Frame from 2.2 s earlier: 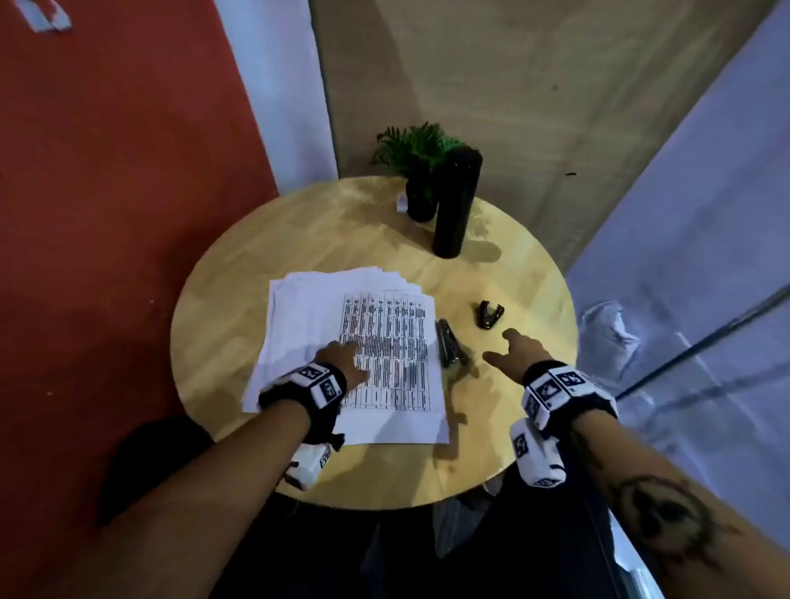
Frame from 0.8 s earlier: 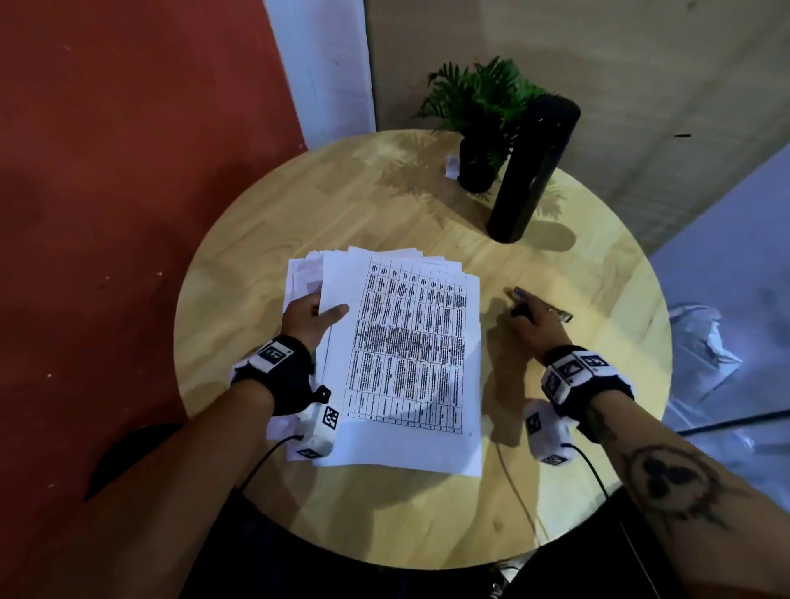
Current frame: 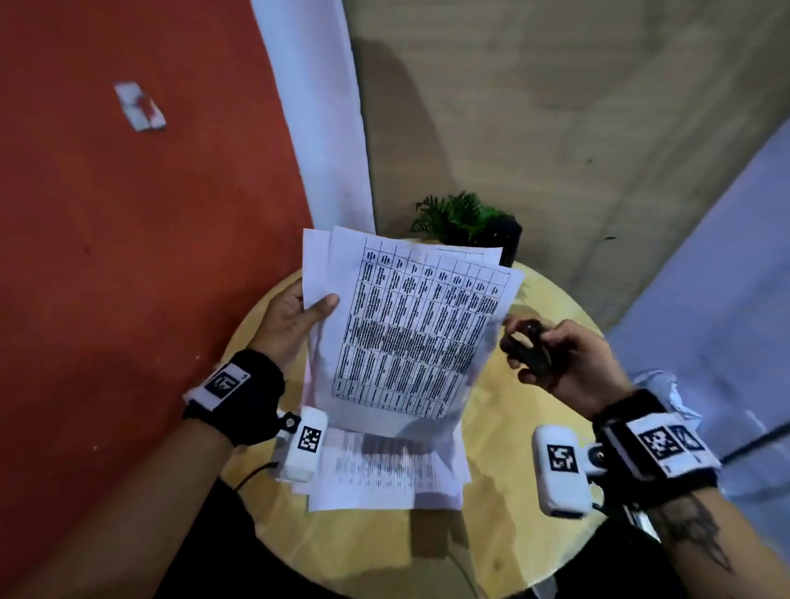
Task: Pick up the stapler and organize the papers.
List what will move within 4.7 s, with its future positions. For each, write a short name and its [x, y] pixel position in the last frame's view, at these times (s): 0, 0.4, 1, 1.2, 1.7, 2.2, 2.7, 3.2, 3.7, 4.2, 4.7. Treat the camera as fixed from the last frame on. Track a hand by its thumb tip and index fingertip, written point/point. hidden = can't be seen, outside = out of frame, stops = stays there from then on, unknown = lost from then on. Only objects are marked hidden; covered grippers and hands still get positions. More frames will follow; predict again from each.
black staple remover: [531, 350] [556, 311] [579, 318] [580, 314] [499, 224] [522, 224] [502, 190] [433, 262] [432, 271] stops
paper set with dark printed table: [410, 336] [413, 326] [414, 305] [414, 316] [395, 291] [408, 332] [382, 335] [392, 372] stops
left hand: [345, 291]/[343, 276] [315, 259]/[304, 220] [350, 201]/[323, 183] [358, 219]/[352, 185] [375, 205]/[361, 170] [443, 240]/[427, 228] [392, 240]/[376, 227] [416, 245]/[399, 262] [409, 267]/[413, 259] [411, 267]/[413, 254] [407, 277]/[412, 268]
right hand: [551, 340]/[510, 326] [586, 307]/[526, 288] [614, 316]/[553, 283] [583, 292]/[562, 274] [495, 237]/[467, 241] [524, 237]/[483, 244] [497, 171]/[487, 119] [422, 281]/[395, 215] [422, 284]/[399, 234] [418, 287]/[392, 244] [418, 276]/[401, 251]

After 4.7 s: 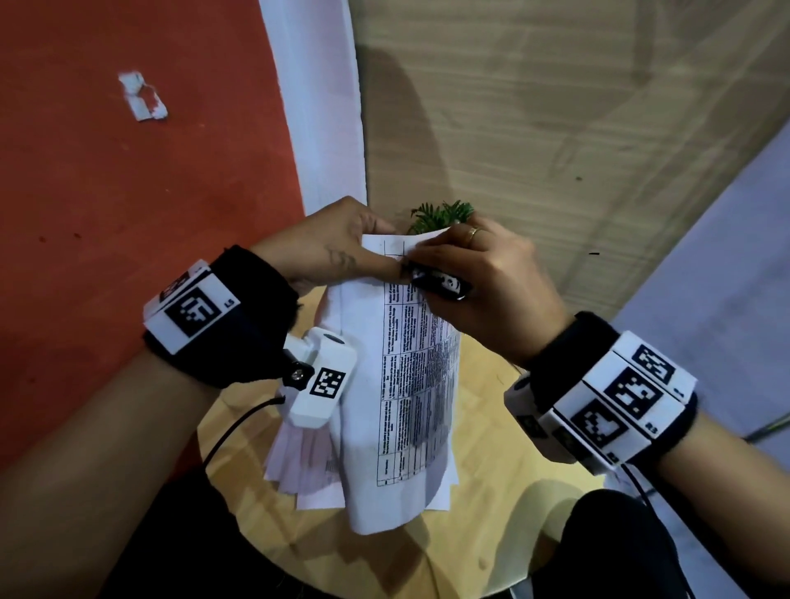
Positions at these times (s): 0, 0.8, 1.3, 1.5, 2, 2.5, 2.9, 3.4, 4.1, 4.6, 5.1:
black staple remover: [437, 280] [444, 275] [457, 278] [462, 300] [440, 296] [445, 295] [465, 295] [478, 285] [440, 297] [434, 295] [434, 295]
paper set with dark printed table: [399, 377] [401, 351] [406, 357] [395, 347] [367, 327] [381, 344] [403, 364] [411, 359] [407, 370] [407, 373] [411, 376]
left hand: [416, 281]/[424, 272] [417, 267]/[422, 262] [405, 270]/[409, 265] [401, 270]/[404, 271] [392, 278]/[390, 276] [416, 282]/[396, 282] [420, 298]/[400, 295] [430, 284]/[425, 279] [435, 288]/[426, 285] [428, 275]/[411, 281] [424, 289]/[414, 284]
right hand: [427, 280]/[411, 255] [419, 285]/[420, 244] [426, 288]/[431, 254] [446, 309]/[441, 287] [426, 328]/[414, 283] [420, 323]/[419, 278] [439, 325]/[438, 279] [449, 310]/[451, 264] [431, 302]/[419, 267] [430, 296]/[415, 266] [429, 293]/[418, 274]

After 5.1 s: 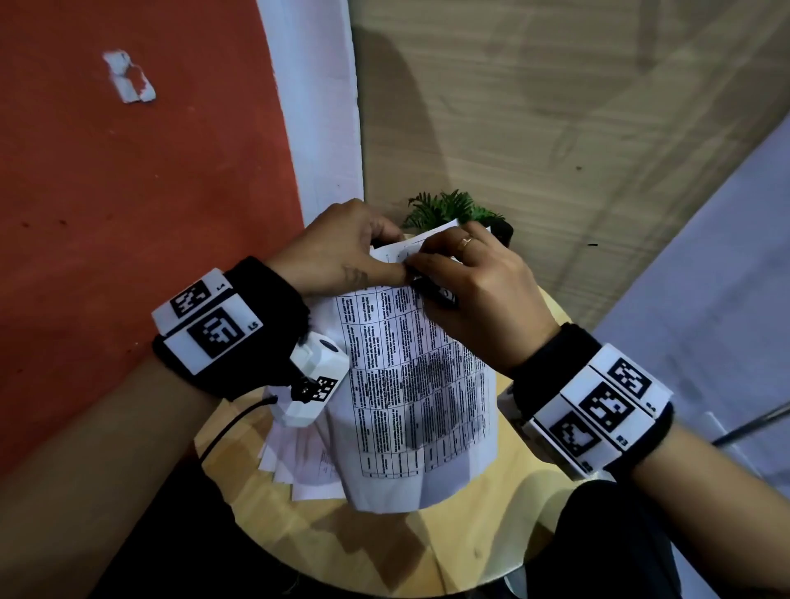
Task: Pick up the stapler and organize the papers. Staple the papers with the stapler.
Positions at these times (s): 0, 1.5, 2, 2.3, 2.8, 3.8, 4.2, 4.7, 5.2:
black staple remover: [431, 285] [463, 259] [467, 299] [471, 367] [430, 422] [460, 429] [459, 428] [456, 433] [457, 436]
paper set with dark printed table: [407, 368] [399, 336] [403, 369] [352, 372] [344, 463] [256, 383] [277, 407] [250, 390] [253, 392]
left hand: [421, 279]/[410, 273] [440, 255]/[424, 260] [423, 261]/[411, 266] [354, 287]/[347, 289] [316, 383]/[299, 371] [281, 311]/[277, 293] [287, 337]/[286, 314] [335, 368]/[329, 356] [409, 390]/[369, 363]
right hand: [426, 283]/[414, 263] [424, 262]/[435, 246] [435, 307]/[445, 283] [456, 376]/[463, 371] [420, 422]/[431, 430] [453, 431]/[463, 440] [450, 440]/[465, 437] [447, 442]/[467, 441] [448, 446]/[467, 443]

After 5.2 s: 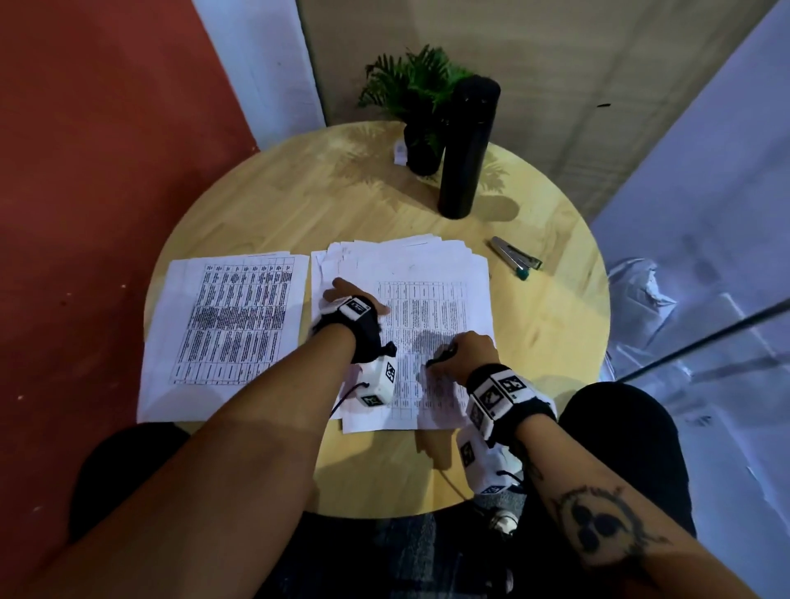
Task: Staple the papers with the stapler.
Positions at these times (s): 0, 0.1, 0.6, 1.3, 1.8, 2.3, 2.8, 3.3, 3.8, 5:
black staple remover: [442, 354] [442, 355] [444, 356] [456, 203] [468, 115] [495, 76] [420, 36] [374, 69] [373, 71] [428, 37]
paper set with faint printed table: [417, 333] [417, 333] [416, 335] [390, 271] [370, 217] [372, 204] [301, 216] [305, 295] [316, 298] [326, 205]
left hand: [387, 310]/[340, 285] [382, 311]/[347, 294] [386, 301]/[357, 294] [346, 247]/[342, 224] [335, 115]/[312, 75] [328, 49]/outside [306, 18]/[302, 29] [328, 4]/[312, 65] [341, 37]/[338, 56] outside/[316, 61]
right hand: [433, 366]/[454, 361] [433, 365]/[453, 362] [430, 365]/[445, 361] [431, 234]/[433, 191] [419, 173]/[418, 101] [436, 143]/[434, 66] [355, 101]/outside [345, 114]/outside [354, 114]/[322, 18] [375, 63]/outside

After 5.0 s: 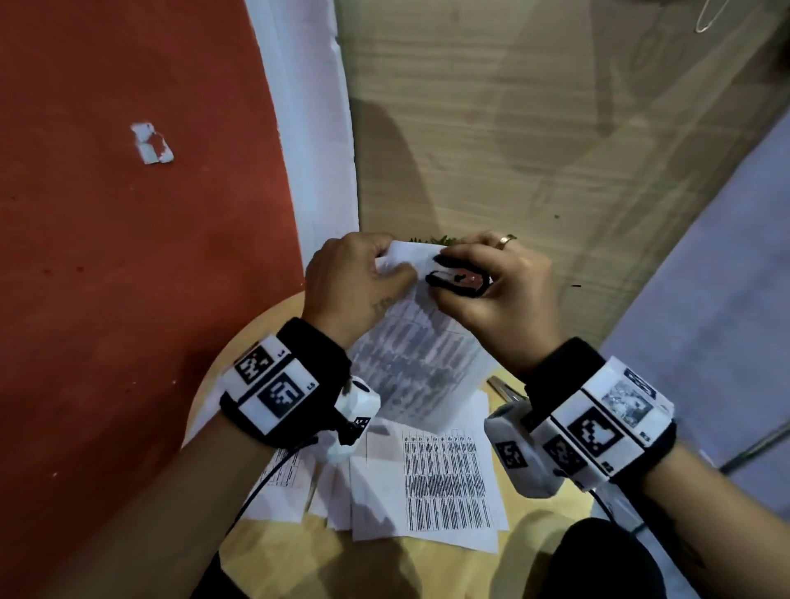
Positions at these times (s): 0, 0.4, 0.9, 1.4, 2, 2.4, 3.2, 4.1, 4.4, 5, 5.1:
black staple remover: [459, 277] [460, 331] [460, 297] [460, 294] [448, 285] [447, 295] [451, 288] [452, 292] [452, 301] [464, 299] [483, 287]
paper set with faint printed table: [413, 346] [399, 336] [394, 335] [402, 343] [390, 370] [386, 372] [393, 370] [426, 381] [421, 375] stops
left hand: [420, 258]/[403, 275] [397, 260]/[386, 271] [407, 281]/[397, 278] [423, 283]/[411, 293] [436, 276]/[429, 279] [434, 279]/[425, 283] [427, 284]/[435, 273] [436, 269]/[433, 292] [449, 263]/[435, 290] [431, 281]/[419, 294] [422, 278]/[419, 286]
right hand: [434, 284]/[438, 260] [439, 343]/[449, 318] [438, 324]/[436, 276] [435, 321]/[440, 284] [431, 304]/[426, 258] [437, 299]/[423, 267] [435, 292]/[426, 267] [442, 290]/[438, 262] [438, 297]/[438, 271] [440, 306]/[449, 266] [455, 287]/[459, 274]

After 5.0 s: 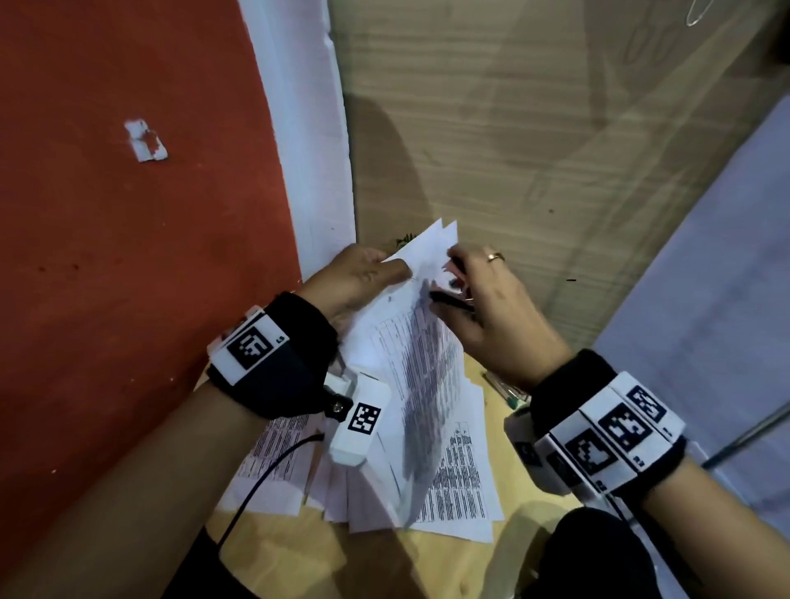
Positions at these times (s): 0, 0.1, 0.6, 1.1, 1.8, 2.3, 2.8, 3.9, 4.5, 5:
black staple remover: [454, 291] [473, 279] [450, 321] [458, 277] [452, 298] [473, 310] [484, 317] [446, 406] [449, 487] [448, 489]
paper set with faint printed table: [413, 371] [414, 367] [395, 345] [415, 360] [404, 361] [380, 353] [364, 343] [291, 384] [250, 432] [248, 428]
left hand: [422, 274]/[410, 288] [413, 271]/[410, 279] [434, 260]/[421, 279] [431, 264]/[414, 289] [424, 274]/[422, 286] [400, 285]/[387, 276] [312, 262]/[298, 235] [256, 369]/[242, 357] [213, 395]/[189, 399] [373, 407]/[348, 397]
right hand: [431, 299]/[439, 259] [445, 279]/[449, 267] [427, 282]/[430, 285] [420, 267]/[424, 279] [432, 274]/[433, 283] [450, 316]/[449, 305] [445, 293]/[459, 292] [426, 382]/[431, 385] [432, 465]/[439, 483] [427, 462]/[440, 476]

